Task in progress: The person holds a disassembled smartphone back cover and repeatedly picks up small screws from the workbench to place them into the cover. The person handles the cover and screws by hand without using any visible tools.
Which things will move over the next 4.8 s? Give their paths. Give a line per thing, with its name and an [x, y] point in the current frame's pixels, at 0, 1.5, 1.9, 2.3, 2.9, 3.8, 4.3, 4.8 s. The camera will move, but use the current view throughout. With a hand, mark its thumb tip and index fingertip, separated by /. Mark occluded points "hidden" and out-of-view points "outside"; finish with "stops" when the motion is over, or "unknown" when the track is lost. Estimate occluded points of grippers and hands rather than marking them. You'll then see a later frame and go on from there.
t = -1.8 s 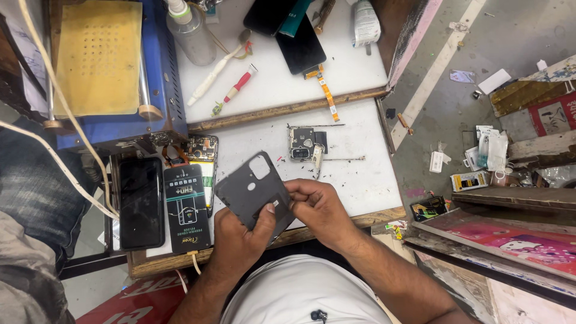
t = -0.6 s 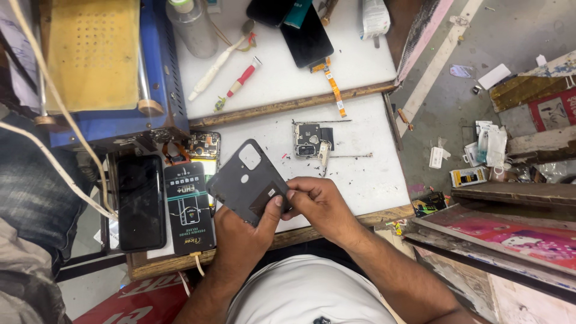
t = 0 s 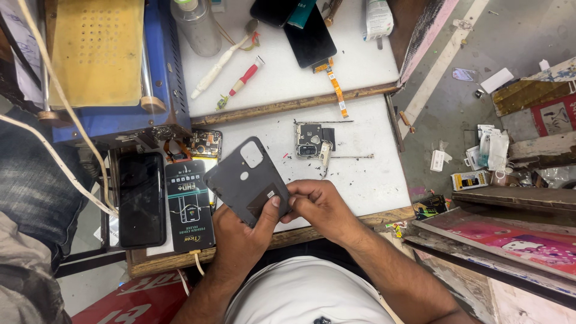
grey and white smartphone back cover: [248, 183] [252, 186] [258, 193] [258, 193] [273, 201] [252, 192] [216, 188] [241, 203]
left hand: [275, 199]/[271, 196] [276, 203]/[274, 197] [280, 207]/[277, 201] [278, 205]/[274, 200] [285, 206]/[280, 202] [268, 197]/[264, 196] [254, 200]/[246, 192] [272, 204]/[269, 198]
right hand: [291, 197]/[276, 200] [296, 205]/[279, 201] [299, 205]/[281, 204] [300, 206]/[281, 204] [299, 204]/[288, 201] [290, 196]/[292, 197] [298, 199]/[291, 193] [287, 199]/[286, 200]

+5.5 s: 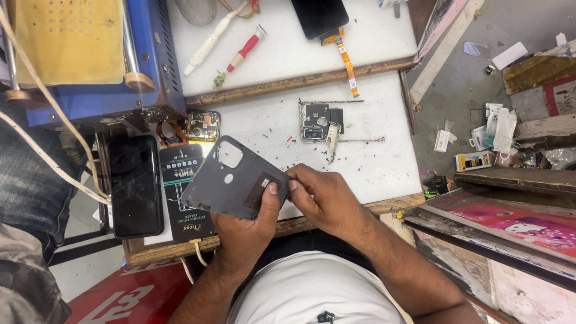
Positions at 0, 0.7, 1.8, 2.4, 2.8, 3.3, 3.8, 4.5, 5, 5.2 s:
grey and white smartphone back cover: [236, 182] [238, 207] [249, 212] [285, 201] [273, 240] [201, 211] [261, 235] [216, 223] [256, 241] [314, 252]
left hand: [272, 184]/[268, 178] [279, 204]/[271, 192] [282, 209]/[275, 201] [282, 195]/[274, 184] [283, 208]/[272, 195] [245, 201]/[229, 187] [288, 203]/[279, 197] [259, 206]/[248, 195] [290, 215]/[284, 213] [298, 222]/[296, 217]
right hand: [293, 181]/[289, 183] [296, 190]/[287, 196] [304, 198]/[284, 196] [292, 198]/[300, 188] [288, 169]/[284, 165] [310, 183]/[305, 176] [294, 185]/[291, 172] [349, 141]/[347, 139] [304, 195]/[298, 186] [299, 192]/[295, 187]

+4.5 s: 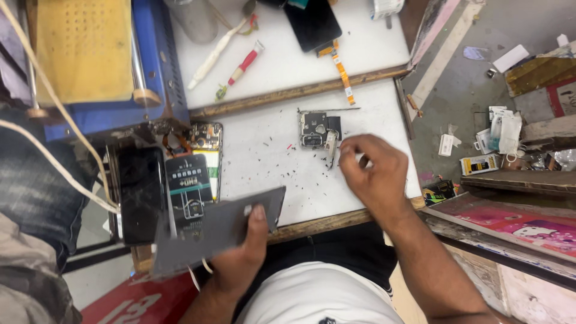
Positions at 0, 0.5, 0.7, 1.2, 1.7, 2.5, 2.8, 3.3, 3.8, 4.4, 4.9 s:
grey and white smartphone back cover: [220, 229] [259, 246] [316, 256] [217, 212] [234, 205] [279, 233] [302, 236] [210, 216] [281, 242] [261, 224] [219, 200]
left hand: [261, 211]/[251, 202] [291, 220]/[286, 218] [299, 227]/[297, 222] [255, 213]/[245, 199] [267, 202]/[262, 193] [298, 199]/[292, 192] [301, 210]/[295, 194] [254, 200]/[252, 190] [293, 204]/[285, 197] [275, 188]/[272, 189] [265, 180]/[264, 180]
right hand: [347, 147]/[345, 145] [305, 200]/[299, 192] [300, 198]/[296, 193] [330, 185]/[328, 188] [298, 213]/[294, 208] [305, 202]/[305, 200] [298, 201]/[301, 191] [306, 194]/[310, 202] [293, 201]/[295, 197] [293, 196]/[296, 197] [299, 221]/[301, 220]

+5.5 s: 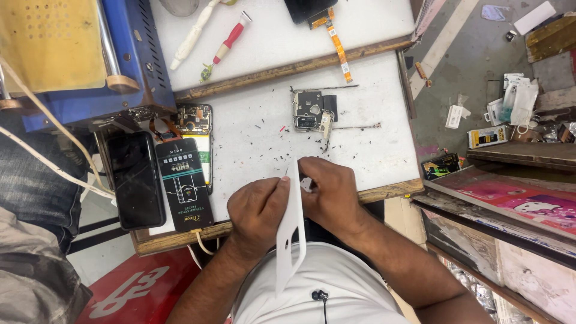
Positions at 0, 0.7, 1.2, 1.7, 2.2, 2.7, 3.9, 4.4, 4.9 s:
grey and white smartphone back cover: [291, 225] [210, 171] [231, 201] [236, 210] [230, 207] [234, 211] [209, 180] [239, 204] [245, 207]
left hand: [292, 193]/[285, 181] [251, 166]/[249, 160] [277, 176]/[279, 172] [274, 176]/[280, 179] [269, 173]/[271, 180] [271, 177]/[269, 187] [256, 169]/[263, 169] [278, 176]/[271, 170] [279, 177]/[277, 180]
right hand: [290, 183]/[296, 174] [298, 181]/[303, 187] [297, 170]/[288, 172] [289, 174]/[281, 166] [286, 171]/[280, 160] [288, 176]/[284, 169] [287, 174]/[288, 157] [290, 164]/[289, 157] [293, 164]/[296, 162]

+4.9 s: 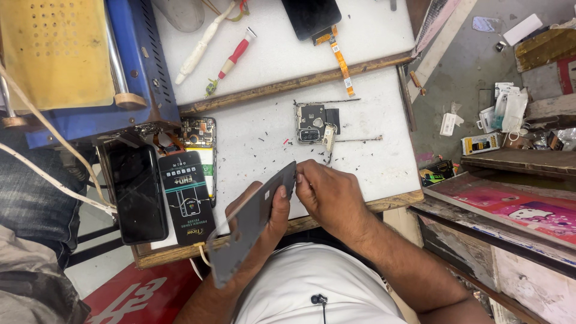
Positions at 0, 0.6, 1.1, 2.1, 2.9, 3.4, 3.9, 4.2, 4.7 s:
grey and white smartphone back cover: [250, 221] [242, 206] [237, 209] [247, 228] [273, 234] [224, 204] [279, 225] [265, 214] [217, 179]
left hand: [284, 191]/[281, 194] [258, 167]/[254, 187] [275, 194]/[272, 186] [281, 198]/[282, 195] [282, 203]/[273, 191] [268, 188]/[271, 188] [292, 192]/[283, 184] [282, 181]/[277, 183] [261, 175]/[260, 169]
right hand: [297, 177]/[300, 175] [315, 193]/[314, 193] [294, 188]/[292, 172] [295, 182]/[295, 180] [298, 187]/[298, 185] [299, 183]/[299, 181] [294, 180]/[296, 170] [300, 184]/[301, 180] [316, 176]/[320, 180]

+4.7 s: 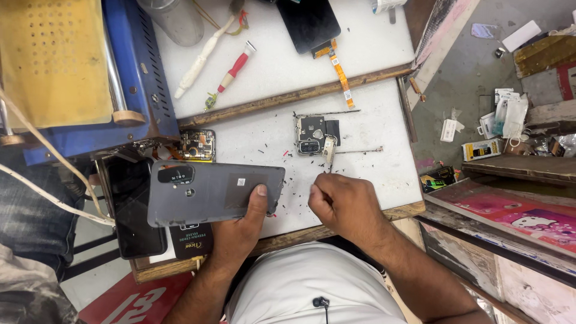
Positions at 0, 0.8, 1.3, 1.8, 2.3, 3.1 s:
grey and white smartphone back cover: [216, 193] [236, 232] [232, 231] [237, 236] [255, 243] [197, 192]
left hand: [261, 188]/[259, 181] [277, 201]/[279, 199] [274, 202]/[277, 200] [277, 204]/[278, 202] [284, 204]/[280, 201] [247, 180]/[252, 176]
right hand: [316, 189]/[320, 192] [291, 202]/[288, 198] [288, 204]/[285, 198] [288, 202]/[288, 199] [288, 203]/[289, 200] [321, 198]/[323, 204]

